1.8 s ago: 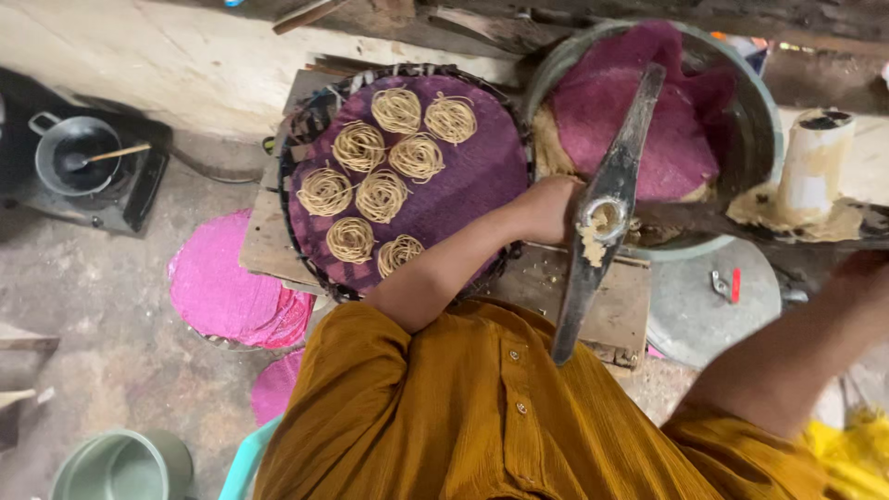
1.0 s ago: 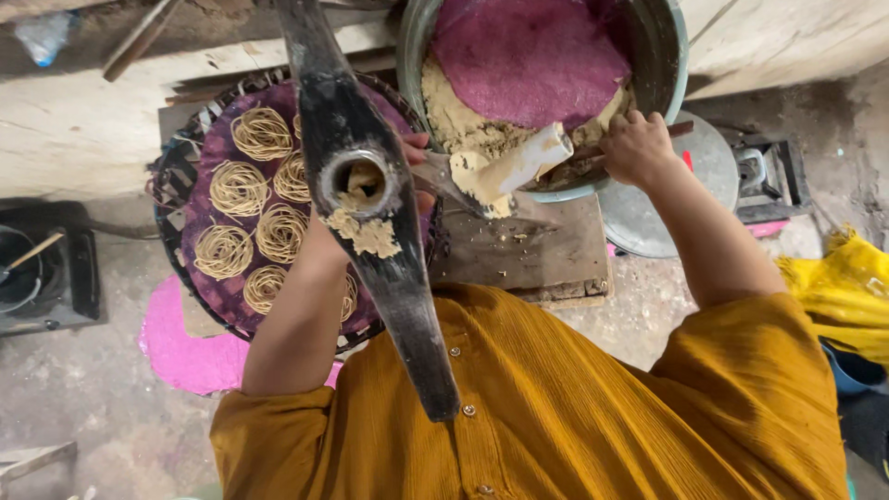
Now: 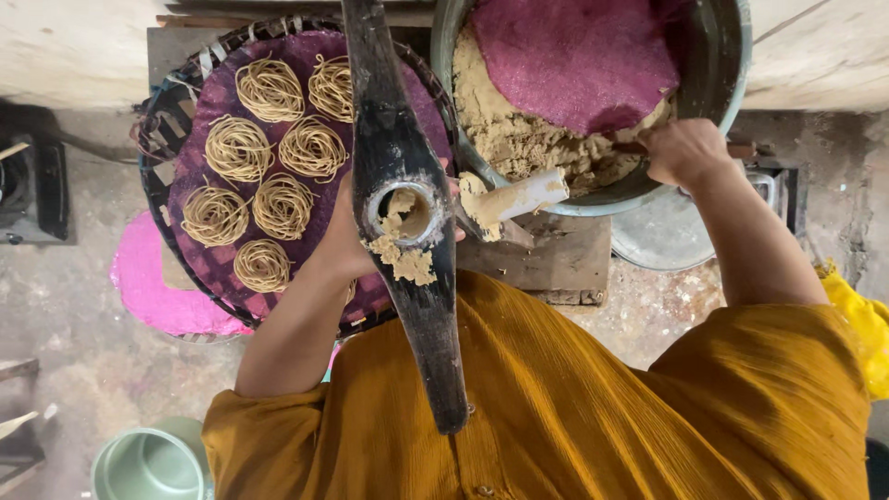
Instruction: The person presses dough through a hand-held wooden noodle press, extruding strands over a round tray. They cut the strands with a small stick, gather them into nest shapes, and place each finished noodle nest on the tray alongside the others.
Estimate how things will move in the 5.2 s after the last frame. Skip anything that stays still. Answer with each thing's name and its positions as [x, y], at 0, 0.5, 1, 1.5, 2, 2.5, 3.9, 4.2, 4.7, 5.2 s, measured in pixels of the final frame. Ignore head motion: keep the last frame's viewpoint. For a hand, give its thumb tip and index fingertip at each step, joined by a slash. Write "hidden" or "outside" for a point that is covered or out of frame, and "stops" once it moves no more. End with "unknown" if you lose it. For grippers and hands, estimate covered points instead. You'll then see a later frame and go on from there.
dark wooden press half with metal barrel: [404, 215] [415, 209] [412, 209] [414, 202] [509, 147] [526, 144] [527, 136] [508, 130] [510, 133] [497, 120]
long wooden spatula: [667, 147] [651, 168] [628, 152] [634, 180] [748, 142] [742, 71] [803, 70] [801, 82] [800, 83] [821, 79]
lump of tan dough: hidden hidden hidden hidden [639, 120] [536, 137] [536, 118] [515, 109] [519, 116] [507, 100]
left hand: [430, 228]/[438, 167] [455, 236]/[449, 180] [453, 234]/[447, 186] [454, 226]/[446, 175] [509, 169]/[502, 148] [530, 142]/[517, 125] [523, 129]/[516, 105] [510, 121]/[502, 98] [504, 123]/[495, 110] [502, 110]/[491, 99]
right hand: [670, 157]/[641, 141] [621, 172]/[618, 166] [597, 165]/[606, 160] [607, 188]/[608, 187] [751, 177]/[723, 148] [619, 114]/[595, 95] [661, 110]/[674, 83] [665, 87]/[677, 87] [680, 103]/[706, 91] [709, 95]/[733, 88]

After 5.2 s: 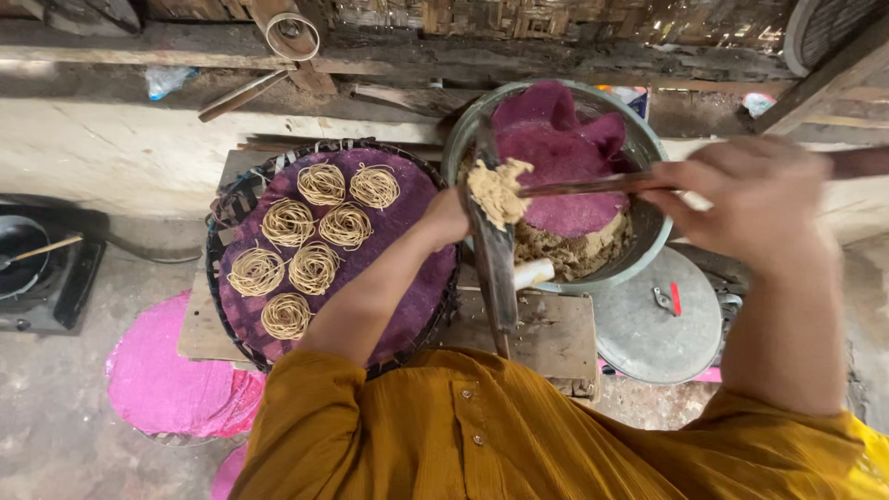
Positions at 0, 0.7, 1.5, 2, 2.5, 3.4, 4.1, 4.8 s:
dark wooden press half with metal barrel: [492, 222] [494, 222] [503, 223] [521, 229] [505, 208] [501, 186] [514, 202] [445, 163]
long wooden spatula: [694, 176] [700, 172] [702, 180] [669, 186] [686, 180] [560, 206] [586, 235] [636, 264]
lump of tan dough: [497, 190] [496, 186] [502, 192] [530, 211] [515, 183] [496, 161] [513, 184] hidden
left hand: [495, 214]/[487, 208] [494, 219]/[487, 213] [498, 222]/[488, 213] [509, 226]/[499, 222] [503, 199]/[498, 185] [508, 193]/[501, 168] [510, 195]/[503, 185] [460, 156]/[462, 142]
right hand: [631, 188]/[644, 183] [629, 173]/[647, 169] [630, 184]/[637, 175] [590, 202]/[605, 202] [641, 175]/[666, 175] [572, 214]/[576, 210] [572, 230]/[589, 229] [603, 245]/[617, 235]

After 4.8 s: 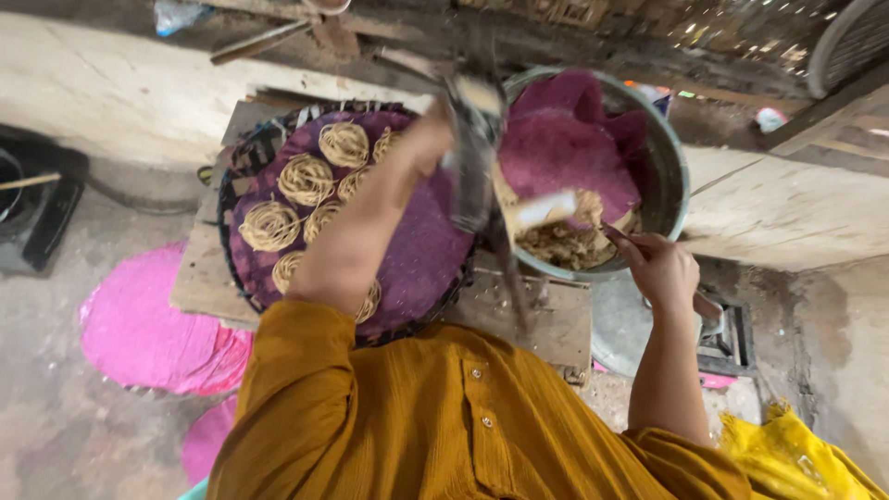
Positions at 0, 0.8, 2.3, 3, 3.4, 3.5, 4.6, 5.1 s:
dark wooden press half with metal barrel: [472, 139] [355, 219] [408, 219] [399, 225] [387, 220] [391, 224] [446, 175] [432, 179]
wooden press plunger with white peg: [503, 229] [508, 212] [495, 190] [472, 203] [460, 205] [467, 214] [500, 160] [487, 167]
left hand: [490, 133]/[492, 120] [389, 244]/[385, 207] [326, 108]/[368, 66] [268, 98]/[324, 93] [236, 122]/[298, 107] [242, 122]/[300, 111] unknown
right hand: [617, 240]/[631, 232] [454, 274]/[507, 162] [520, 236]/[463, 241] [524, 269]/[500, 239] [534, 273]/[508, 256] [536, 279]/[510, 261] [528, 199]/[522, 211] [538, 221]/[536, 216]

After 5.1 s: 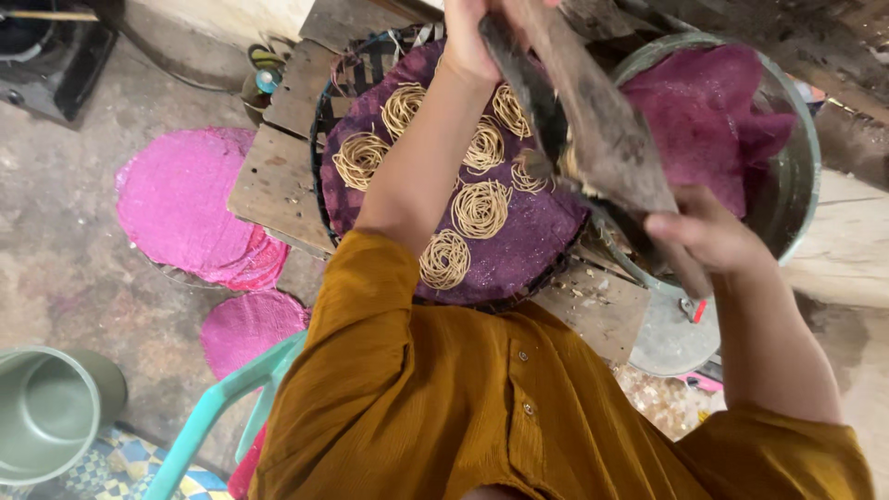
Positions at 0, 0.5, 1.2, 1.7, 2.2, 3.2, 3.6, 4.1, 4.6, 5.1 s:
dark wooden press half with metal barrel: [558, 146] [559, 152] [582, 153] [540, 242] [531, 264] [551, 250] [643, 289] [569, 302] hidden hidden
wooden press plunger with white peg: [611, 142] [605, 155] [628, 154] [584, 237] [579, 263] [586, 251] [679, 299] [596, 303] hidden hidden
left hand: outside outside outside [476, 54]/[510, 96] [457, 69]/[491, 107] [488, 62]/[534, 89] [277, 88]/[355, 59] [199, 244]/[215, 220] [192, 332]/[204, 320] [160, 253]/[165, 254]
right hand: [662, 223]/[646, 209] [643, 233]/[634, 213] [655, 227]/[654, 208] [634, 289]/[601, 294] [631, 313]/[622, 309] [608, 318]/[611, 284] [674, 408]/[658, 375] [608, 360]/[623, 328] [548, 315]/[555, 284] [333, 270]/[323, 241]

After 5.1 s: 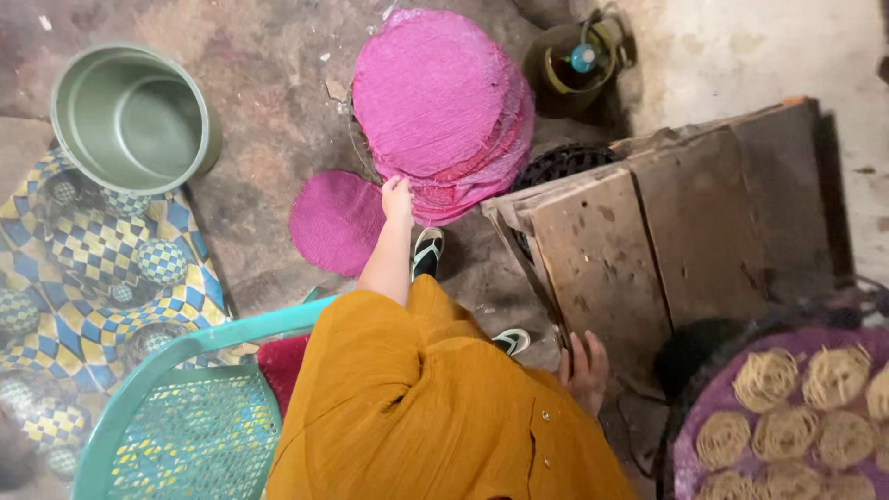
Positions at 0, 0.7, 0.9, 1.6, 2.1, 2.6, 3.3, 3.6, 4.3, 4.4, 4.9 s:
round red mesh cloth: hidden [482, 160] [482, 163] [523, 84] [869, 386] [848, 443] [796, 426] [783, 421] [824, 465] stops
left hand: [407, 159]/[403, 156] [473, 155]/[468, 138] [467, 159]/[463, 155] [500, 65]/[502, 56] [838, 459]/[878, 441] [855, 499]/[864, 495] [787, 288]/[792, 264] [772, 264]/[776, 238] [826, 286]/[835, 270] [850, 305]/[853, 289] unknown
right hand: [552, 339]/[573, 314] [537, 326]/[577, 306] [538, 331]/[577, 311] [543, 360]/[564, 330] [574, 482]/[585, 463] outside outside outside outside outside outside

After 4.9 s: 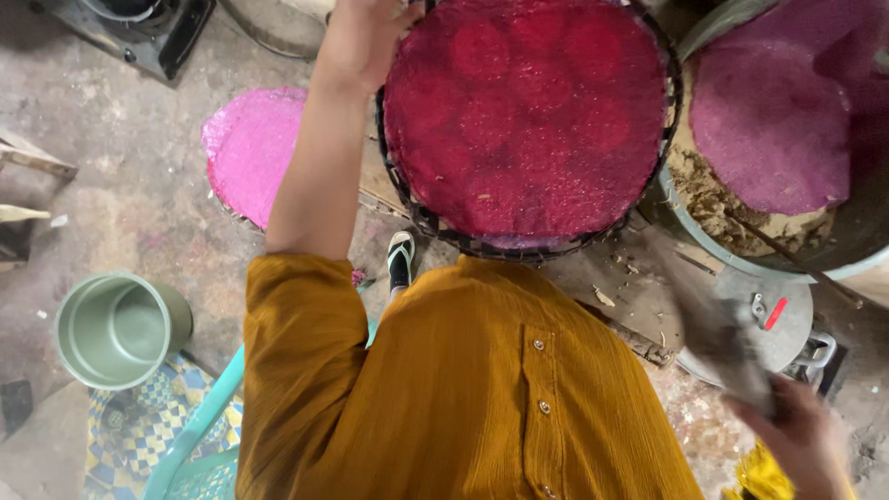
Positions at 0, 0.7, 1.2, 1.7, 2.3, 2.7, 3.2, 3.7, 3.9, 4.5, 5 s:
dark wooden press half with metal barrel: [722, 340] [514, 167] [494, 154] [474, 166] [536, 175] [531, 165] [568, 132] [393, 183] [355, 192] [359, 211] [358, 206]
wooden press plunger with white peg: [702, 326] [559, 149] [556, 140] [534, 156] [586, 178] [576, 176] [615, 138] [339, 152] [294, 160] [294, 178] [299, 179]
right hand: [725, 399]/[752, 372] [631, 191]/[604, 226] [636, 208]/[623, 212] [620, 228]/[616, 216] [639, 254]/[630, 246] [623, 244]/[617, 235] [640, 221]/[630, 218] [561, 197]/[549, 190] [551, 191]/[536, 184] [533, 172]/[515, 162] [520, 168]/[499, 169]

